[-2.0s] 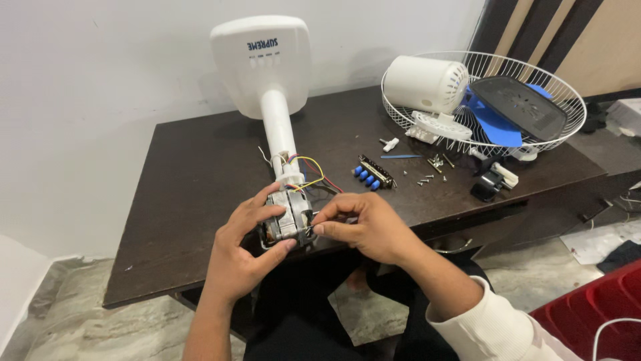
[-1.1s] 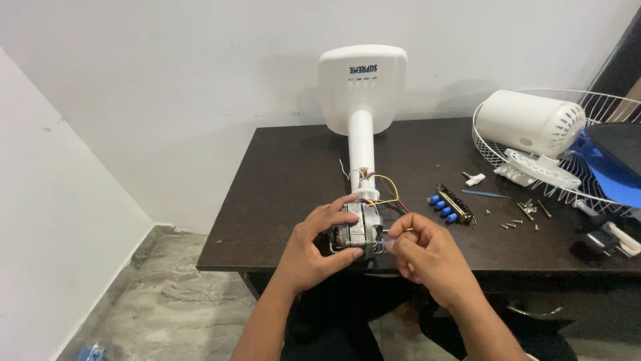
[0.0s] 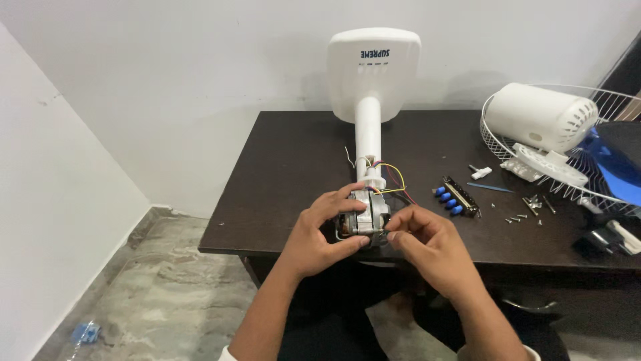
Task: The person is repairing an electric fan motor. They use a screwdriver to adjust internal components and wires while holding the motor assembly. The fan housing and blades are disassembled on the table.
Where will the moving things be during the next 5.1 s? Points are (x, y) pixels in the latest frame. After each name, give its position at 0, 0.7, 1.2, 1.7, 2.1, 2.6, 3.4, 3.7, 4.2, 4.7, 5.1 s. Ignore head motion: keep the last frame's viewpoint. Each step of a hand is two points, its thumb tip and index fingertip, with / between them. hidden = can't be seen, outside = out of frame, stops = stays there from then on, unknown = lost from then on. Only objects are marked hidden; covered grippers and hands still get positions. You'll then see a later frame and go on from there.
thin blue blade tool: hidden hidden (390, 232) (390, 231) (403, 231) (394, 232) (394, 230) (395, 231) (390, 230) (391, 231) (398, 232)
right hand: (390, 233)/(388, 229) (392, 234)/(390, 230) (398, 234)/(389, 231) (399, 230)/(396, 227) (397, 231)/(393, 229) (407, 228)/(394, 228) (409, 227)/(396, 227) (403, 232)/(408, 233) (398, 231)/(396, 235) (396, 234)/(394, 232) (398, 232)/(392, 228)

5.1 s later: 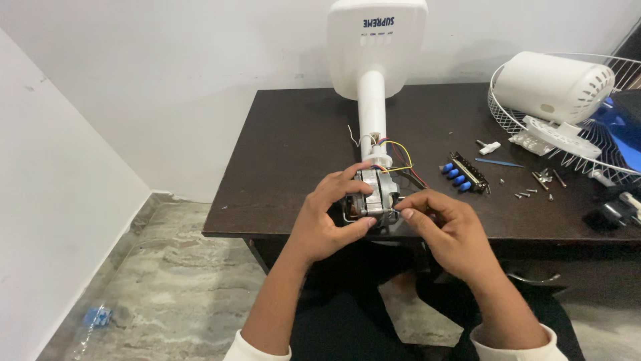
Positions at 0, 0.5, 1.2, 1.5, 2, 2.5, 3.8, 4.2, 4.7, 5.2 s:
left hand: (368, 227)/(368, 193) (368, 227)/(368, 193) (368, 228)/(368, 194) (367, 227)/(367, 193) (367, 226)/(367, 194) (367, 228)/(367, 196) (385, 224)/(385, 182) (383, 228)/(382, 184) (384, 232)/(381, 185) (389, 235)/(385, 176)

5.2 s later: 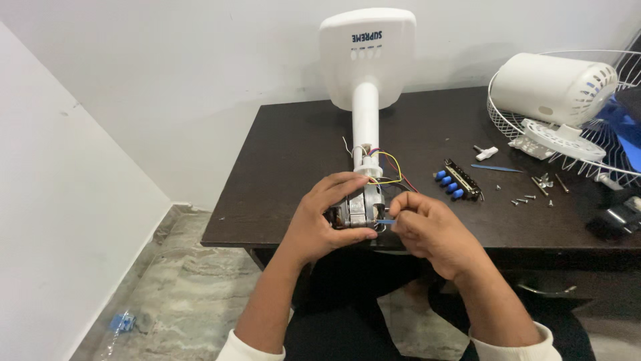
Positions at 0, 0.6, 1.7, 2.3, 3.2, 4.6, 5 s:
left hand: (374, 238)/(369, 181) (381, 223)/(380, 209) (375, 223)/(371, 219) stops
right hand: (394, 220)/(392, 216) (395, 209)/(391, 210) (403, 222)/(400, 215) (411, 223)/(409, 210) (404, 219)/(392, 231) (403, 214)/(386, 215) (407, 225)/(403, 216)

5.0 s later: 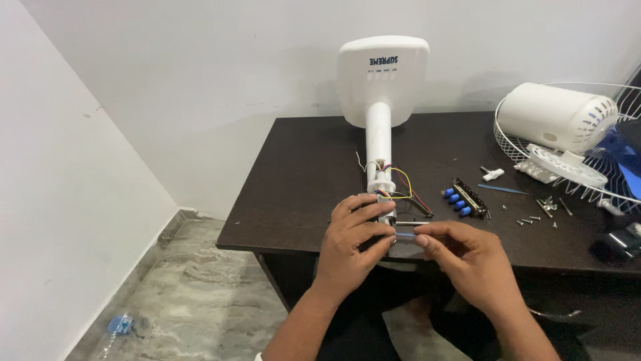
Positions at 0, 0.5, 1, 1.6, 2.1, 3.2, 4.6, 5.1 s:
right hand: (423, 242)/(420, 234) (419, 243)/(412, 245) (415, 243)/(405, 240) (422, 242)/(414, 248) (414, 239)/(409, 240) (413, 238)/(408, 235) (423, 238)/(422, 231) (419, 234)/(410, 226)

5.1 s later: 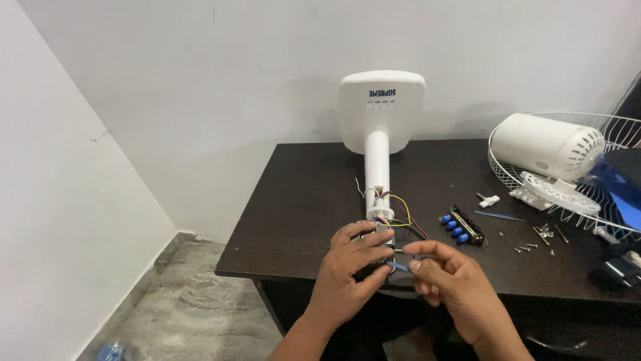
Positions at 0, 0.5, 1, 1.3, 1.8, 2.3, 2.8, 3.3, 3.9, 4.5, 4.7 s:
thin blue blade tool: (402, 268) (411, 267) (405, 268) (406, 267) (403, 263) (399, 268) (399, 273) (406, 275) (409, 270) stops
left hand: (391, 271)/(390, 257) (390, 270)/(390, 265) (392, 269)/(390, 266) (391, 270)/(391, 265) (390, 269)/(390, 266) (389, 274)/(389, 266) (392, 277)/(396, 251) (396, 289)/(397, 245) (376, 278)/(366, 222) stops
right hand: (415, 264)/(407, 255) (410, 267)/(402, 258) (419, 268)/(415, 261) (419, 272)/(417, 261) (416, 266)/(411, 263) (415, 283)/(405, 264) (417, 283)/(406, 273) (412, 274)/(414, 274) (426, 284)/(411, 263) (427, 268)/(417, 259) (427, 274)/(422, 266)

